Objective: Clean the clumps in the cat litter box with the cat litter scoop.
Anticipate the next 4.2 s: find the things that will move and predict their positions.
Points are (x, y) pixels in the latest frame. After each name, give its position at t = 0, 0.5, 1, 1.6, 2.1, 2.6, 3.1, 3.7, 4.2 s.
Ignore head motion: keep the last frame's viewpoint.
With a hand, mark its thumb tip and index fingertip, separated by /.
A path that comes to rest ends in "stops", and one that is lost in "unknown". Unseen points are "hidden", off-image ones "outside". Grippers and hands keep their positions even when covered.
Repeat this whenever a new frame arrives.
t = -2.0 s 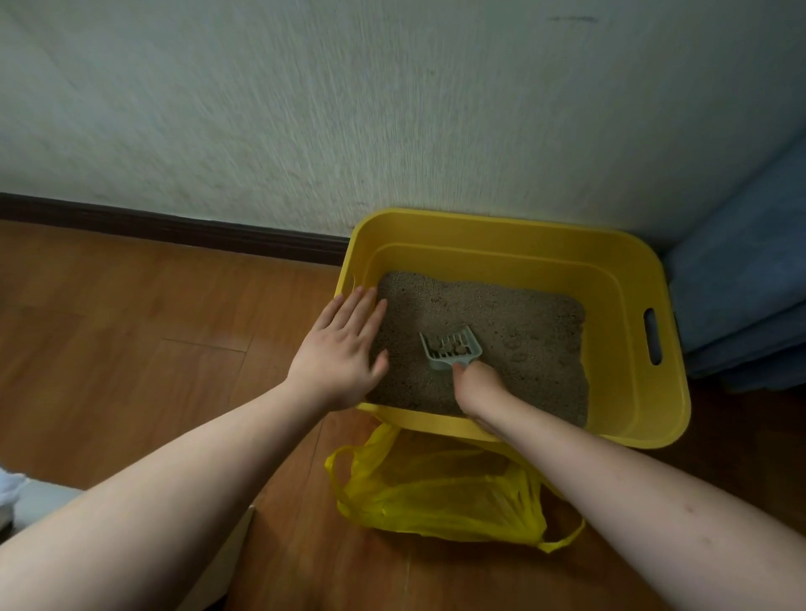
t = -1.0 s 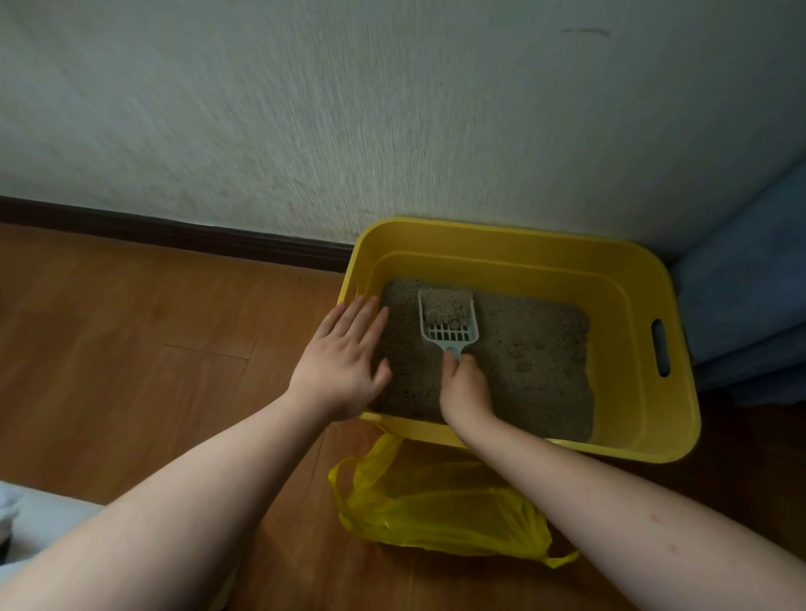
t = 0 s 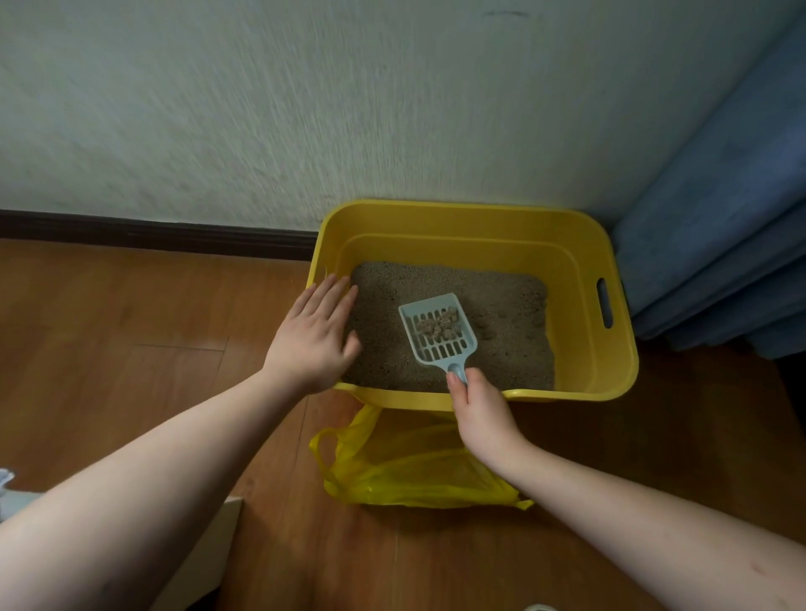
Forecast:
light blue litter scoop: (441, 335) (441, 405) (448, 440) (477, 318) (502, 352) (489, 310) (481, 295) (507, 308) (483, 322)
left hand: (357, 330)/(352, 286) (359, 330)/(354, 284) (357, 331)/(353, 285) (365, 335)/(370, 289) (370, 342)/(380, 297) (368, 341)/(376, 297) stops
right hand: (451, 373)/(448, 387) (473, 448)/(481, 457) (504, 458)/(507, 457) (513, 345)/(510, 357) (525, 366)/(519, 381) (498, 348)/(492, 338) (498, 332)/(488, 334) (545, 336)/(537, 353) (532, 348)/(523, 360)

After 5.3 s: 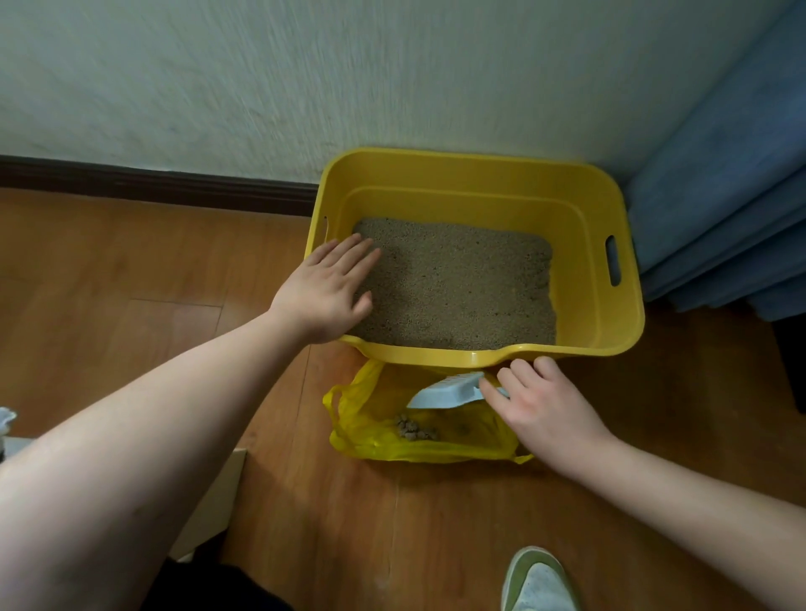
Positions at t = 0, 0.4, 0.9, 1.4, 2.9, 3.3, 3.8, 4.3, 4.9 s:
light blue litter scoop: (451, 392) (446, 328) (502, 319) (450, 318) (459, 286) (460, 302) (443, 384) (448, 410) (487, 276)
left hand: (372, 291)/(375, 246) (369, 290)/(375, 247) (357, 283)/(361, 241) (353, 276)/(344, 228) (361, 289)/(370, 242) stops
right hand: (511, 388)/(492, 375) (535, 341)/(504, 325) (541, 310)/(535, 312) (477, 309)/(475, 314) (506, 290)/(496, 293) (517, 307)/(500, 300) (510, 399)/(498, 386) (522, 410)/(495, 392) (529, 289)/(521, 281)

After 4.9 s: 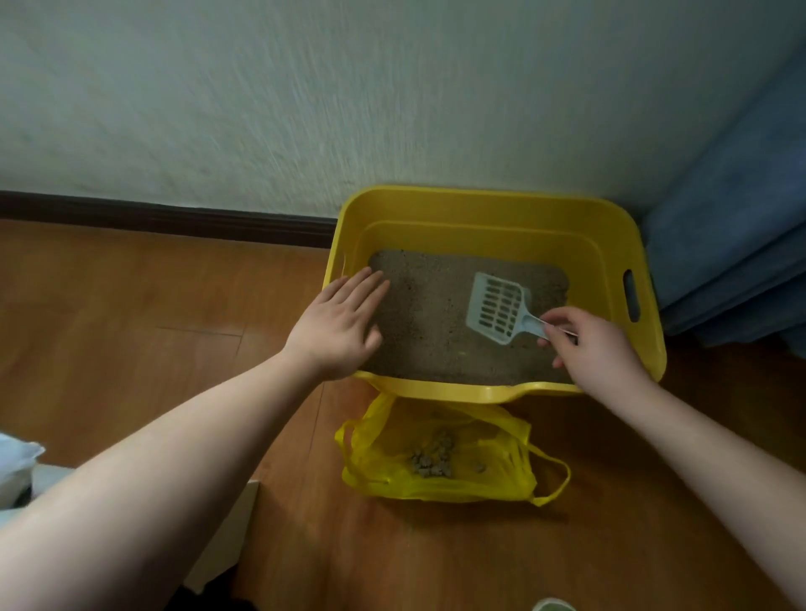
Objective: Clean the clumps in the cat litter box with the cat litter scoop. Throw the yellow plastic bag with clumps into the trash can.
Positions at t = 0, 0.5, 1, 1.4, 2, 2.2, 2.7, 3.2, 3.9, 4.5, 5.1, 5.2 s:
light blue litter scoop: (502, 311) (459, 311) (451, 306) (457, 310) stops
yellow plastic bag: (438, 454) (438, 454) (438, 454) (438, 454) (438, 454) (445, 455) (449, 461) outside hidden hidden hidden hidden
left hand: (380, 321)/(387, 276) (377, 322)/(383, 276) (376, 323)/(382, 280) (381, 327)/(385, 299) (359, 498)/(395, 447) (348, 468)/(367, 435) (340, 493)/(334, 485) outside unknown
right hand: (545, 325)/(537, 316) (492, 305)/(482, 304) (484, 295)/(479, 294) (514, 308)/(498, 311) (533, 478)/(554, 425) (537, 481)/(540, 458) (522, 508)/(513, 528) outside unknown

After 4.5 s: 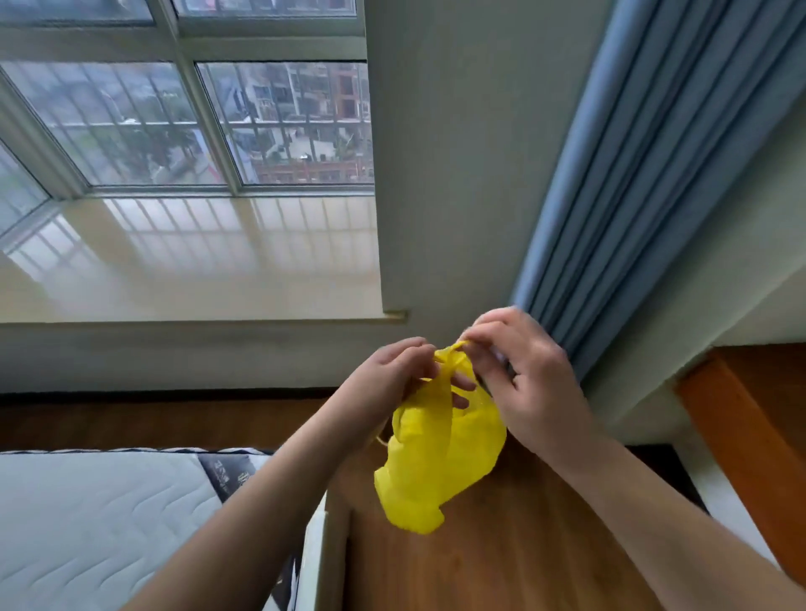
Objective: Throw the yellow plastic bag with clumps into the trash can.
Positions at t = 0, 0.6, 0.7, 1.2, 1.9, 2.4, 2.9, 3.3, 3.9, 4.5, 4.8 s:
yellow plastic bag: (437, 443) (579, 438) (599, 439) (622, 418) (598, 385) (551, 338) (559, 387) (564, 405) (572, 396) (568, 419) (575, 456)
left hand: (437, 352)/(436, 376) (616, 365)/(581, 353) (618, 363)/(605, 353) (603, 296)/(594, 325) (595, 265)/(536, 307) (442, 261)/(443, 283) (467, 288)/(462, 301) (548, 406)/(518, 336) (533, 378)/(529, 346) (571, 413)/(558, 339) (582, 439)/(578, 349)
right hand: (468, 343)/(463, 342) (590, 299)/(565, 322) (587, 314)/(563, 338) (700, 296)/(667, 346) (655, 299)/(663, 312) (679, 313)/(666, 320) (679, 309)/(685, 320) (682, 292)/(684, 313) (600, 363)/(605, 261) (611, 400)/(577, 362) (630, 433)/(590, 388)

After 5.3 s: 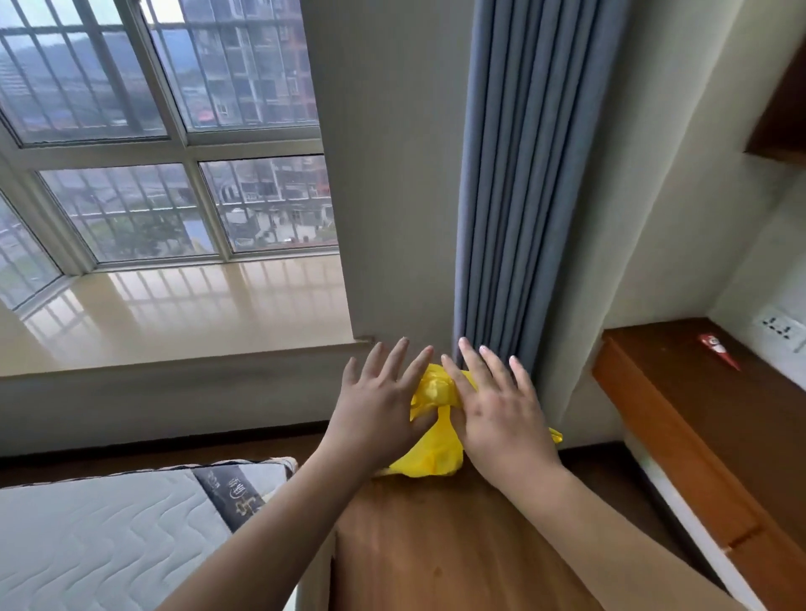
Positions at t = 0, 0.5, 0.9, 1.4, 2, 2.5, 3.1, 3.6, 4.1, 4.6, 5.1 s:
yellow plastic bag: (432, 428) (638, 543) outside hidden hidden hidden hidden hidden outside outside outside
left hand: (437, 405)/(429, 342) (660, 541)/(644, 440) outside unknown
right hand: (458, 402)/(452, 360) (675, 536)/(681, 469) outside unknown

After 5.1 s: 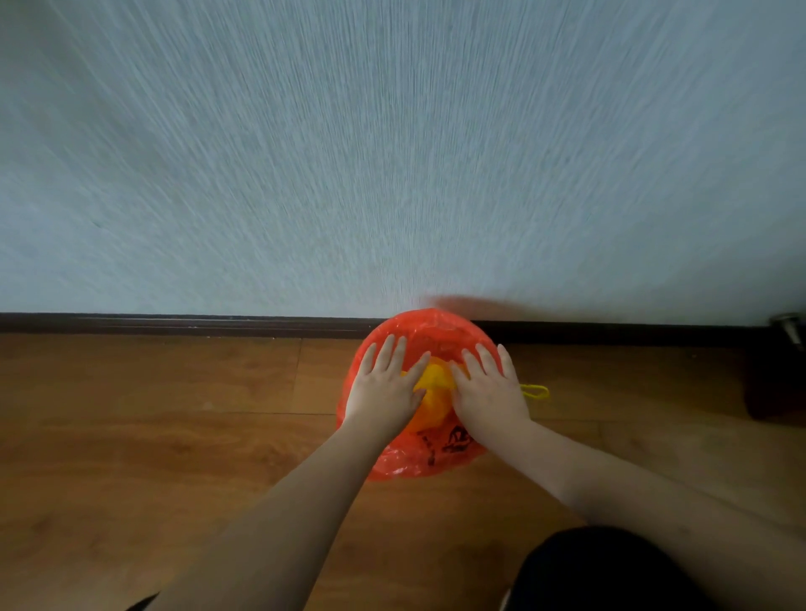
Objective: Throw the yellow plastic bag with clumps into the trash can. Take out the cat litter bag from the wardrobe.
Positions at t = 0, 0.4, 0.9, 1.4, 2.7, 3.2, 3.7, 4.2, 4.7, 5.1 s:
left hand: (426, 385)/(426, 344) (428, 378)/(417, 344) (433, 289)/(412, 236) unknown
right hand: (456, 392)/(457, 368) (456, 372)/(459, 347) (498, 331)/(491, 286) unknown

